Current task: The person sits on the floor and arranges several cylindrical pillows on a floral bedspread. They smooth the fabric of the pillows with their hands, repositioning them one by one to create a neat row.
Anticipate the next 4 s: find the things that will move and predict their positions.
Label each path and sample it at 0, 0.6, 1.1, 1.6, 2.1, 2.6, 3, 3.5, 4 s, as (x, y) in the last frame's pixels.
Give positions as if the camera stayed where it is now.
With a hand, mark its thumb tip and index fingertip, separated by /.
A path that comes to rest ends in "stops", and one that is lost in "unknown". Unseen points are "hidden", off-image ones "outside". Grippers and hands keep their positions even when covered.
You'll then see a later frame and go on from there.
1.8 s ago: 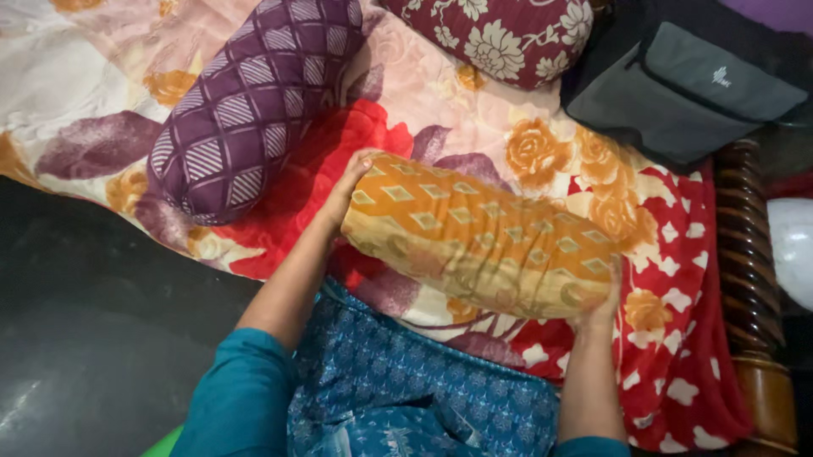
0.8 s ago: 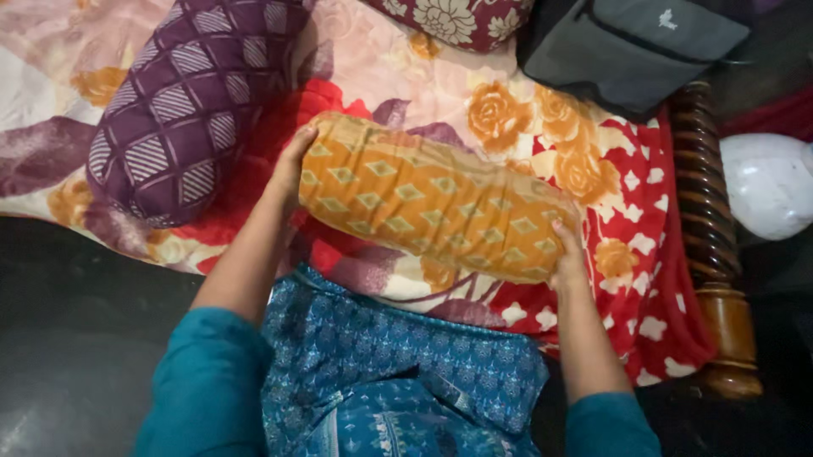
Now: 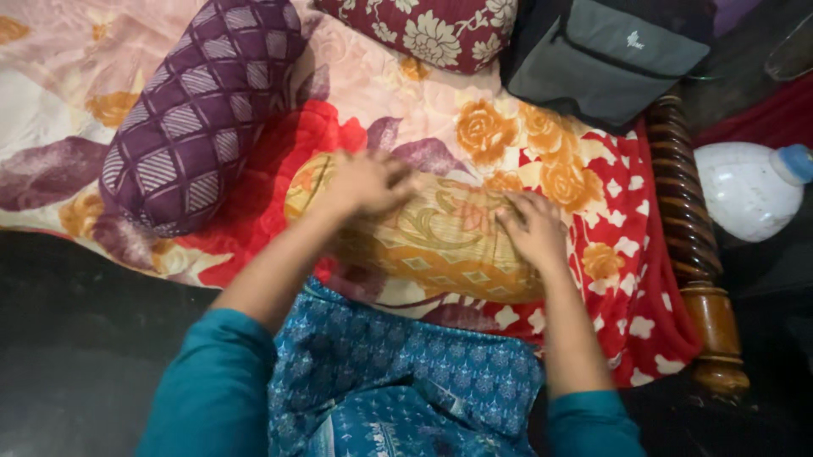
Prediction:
orange and gold patterned bolster pillow: (422, 231) (427, 217) (430, 209) (431, 185) (431, 182) (431, 152) (426, 167) (427, 125) (430, 164)
left hand: (416, 191)/(410, 164) (436, 182)/(425, 165) (441, 214)/(439, 177) (447, 162)/(439, 134) (464, 245)/(500, 180) (477, 188)/(497, 122) (510, 219)/(527, 183) (508, 123)/(511, 101) (487, 218)/(498, 182)
right hand: (496, 211)/(507, 191) (451, 189)/(457, 172) (445, 233)/(458, 203) (453, 180)/(464, 153) (505, 204)/(520, 182) (509, 154)/(521, 135) (498, 219)/(519, 194) (507, 135)/(519, 114) (498, 211)/(518, 186)

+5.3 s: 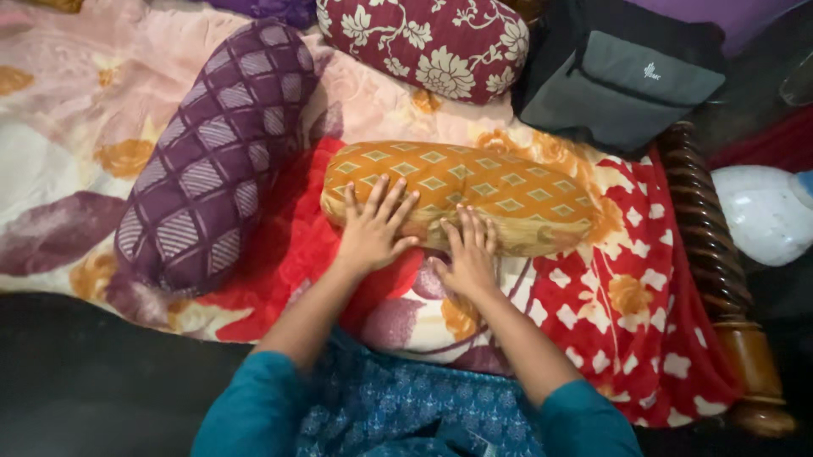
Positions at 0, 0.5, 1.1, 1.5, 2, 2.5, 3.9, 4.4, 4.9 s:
orange and gold patterned bolster pillow: (457, 198) (462, 201) (459, 241) (456, 241) (467, 220) (446, 251) (442, 250) (440, 243) (441, 230)
left hand: (414, 230)/(411, 191) (371, 164)/(361, 152) (327, 224)/(331, 218) (343, 187)/(365, 186) (328, 150)/(349, 142) (333, 201)/(346, 185) (366, 217)/(364, 196) (469, 238)/(463, 202) (465, 206)/(456, 184)
right hand: (430, 258)/(444, 219) (436, 172)/(446, 151) (621, 225)/(634, 212) (585, 235)/(560, 237) (641, 232)/(618, 207) (575, 247)/(558, 230) (543, 252)/(548, 233) (471, 226)/(475, 201) (467, 198)/(471, 184)

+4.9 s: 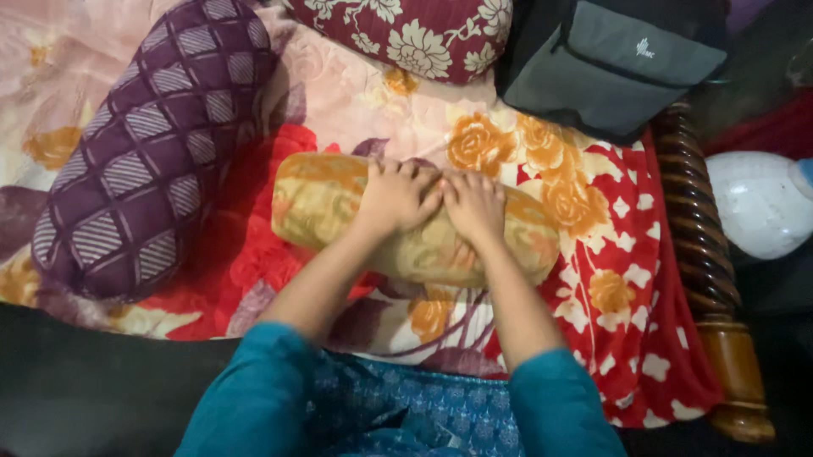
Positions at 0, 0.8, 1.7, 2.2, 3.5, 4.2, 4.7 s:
orange and gold patterned bolster pillow: (415, 221) (420, 185) (437, 196) (672, 237) (636, 251) stops
purple diamond-patterned bolster pillow: (152, 147) (152, 147) (152, 147) (152, 147) (152, 147) (152, 147) (242, 148)
left hand: (439, 197)/(431, 172) (439, 158)/(430, 136) (313, 149)/(321, 118) (625, 119)/(618, 114) (606, 185)/(614, 163) (15, 190)/outside (274, 263)/(229, 227)
right hand: (443, 187)/(449, 171) (445, 154)/(444, 138) (591, 251)/(582, 227) (713, 371)/(768, 383) (642, 233)/(664, 223) (215, 143)/(225, 129) (278, 173)/(287, 114)

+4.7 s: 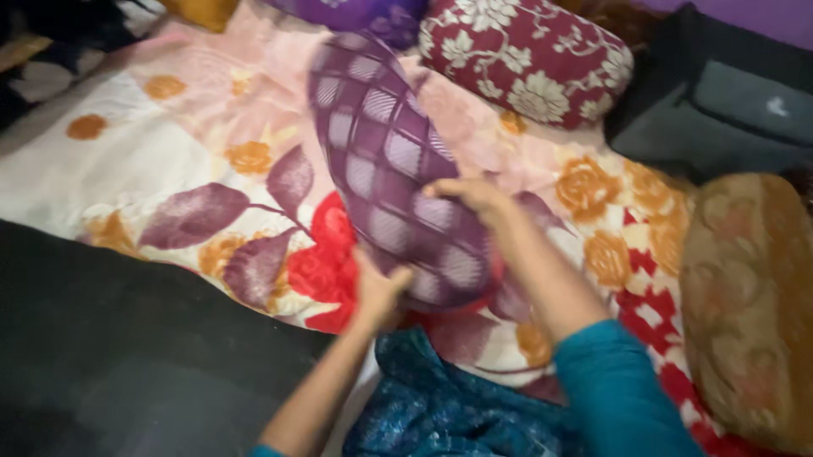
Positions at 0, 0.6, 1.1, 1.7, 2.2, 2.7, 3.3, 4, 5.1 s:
purple diamond-patterned bolster pillow: (399, 173) (517, 287) (503, 261) (503, 270) (481, 263) (519, 268) (498, 262) (499, 277) (522, 250)
left hand: (410, 270)/(370, 236) (525, 290)/(519, 252) (504, 230)/(498, 215) (556, 263)/(546, 235) (551, 258)/(540, 233) (417, 211)/(424, 205) (410, 205)/(417, 205) (429, 214)/(440, 203) (535, 255)/(535, 222)
right hand: (429, 195)/(434, 147) (572, 330)/(587, 289) (556, 257)/(566, 232) (674, 299)/(656, 287) (625, 281)/(623, 269) (653, 291)/(629, 276) (640, 287)/(607, 275) (606, 267)/(594, 249) (547, 279)/(558, 247)

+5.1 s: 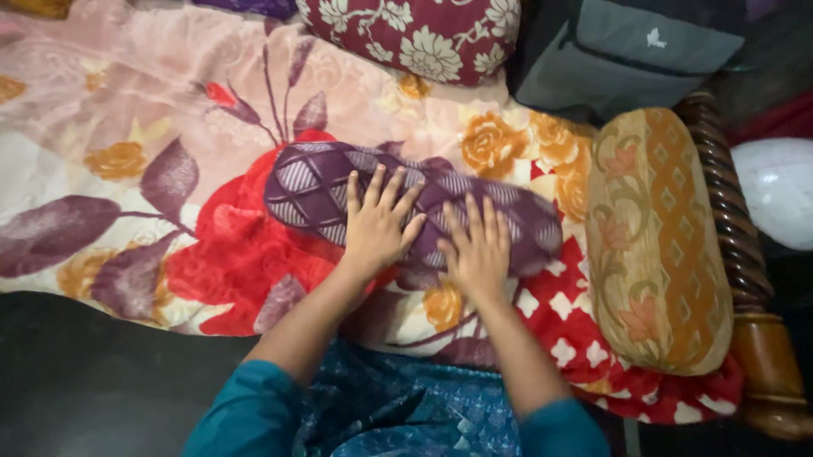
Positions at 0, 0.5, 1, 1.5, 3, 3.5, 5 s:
purple diamond-patterned bolster pillow: (414, 211) (409, 192) (411, 197) (418, 199) (408, 259) (424, 225) (419, 226)
left hand: (423, 215)/(418, 179) (417, 262)/(418, 205) (422, 216)/(422, 178) (403, 173)/(396, 143) (269, 231)/(263, 207) (295, 194)/(292, 178) (417, 190)/(412, 161)
right hand: (438, 239)/(446, 203) (431, 219)/(444, 183) (445, 229)/(465, 196) (450, 235)/(470, 204) (535, 258)/(544, 236) (518, 282)/(567, 217) (459, 226)/(470, 192)

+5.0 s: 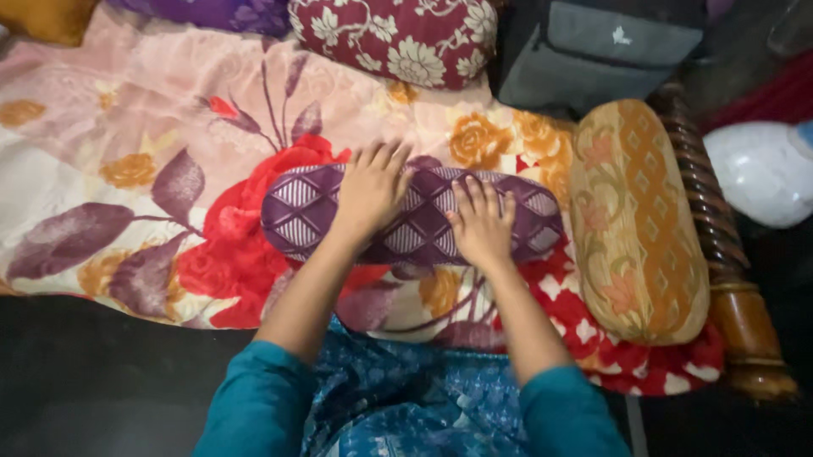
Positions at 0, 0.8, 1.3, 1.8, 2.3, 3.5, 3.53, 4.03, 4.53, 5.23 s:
purple diamond-patterned bolster pillow: (412, 215) (398, 212) (403, 212) (408, 214) (425, 211) (549, 211) (547, 203) stops
left hand: (408, 178)/(403, 153) (510, 215)/(515, 176) (264, 163)/(276, 168) (247, 172)/(273, 172) (293, 208)/(299, 182) (472, 255)/(460, 242) (463, 254)/(450, 236) (419, 237)/(419, 218) (398, 278)/(397, 263) (336, 231)/(327, 198)
right hand: (448, 210)/(456, 179) (533, 197)/(534, 193) (576, 203)/(557, 196) (574, 207)/(561, 201) (554, 212)/(569, 194) (494, 214)/(496, 173) (480, 216)/(483, 177) (459, 302)/(457, 276) (394, 317)/(395, 267) (380, 297)/(378, 262)

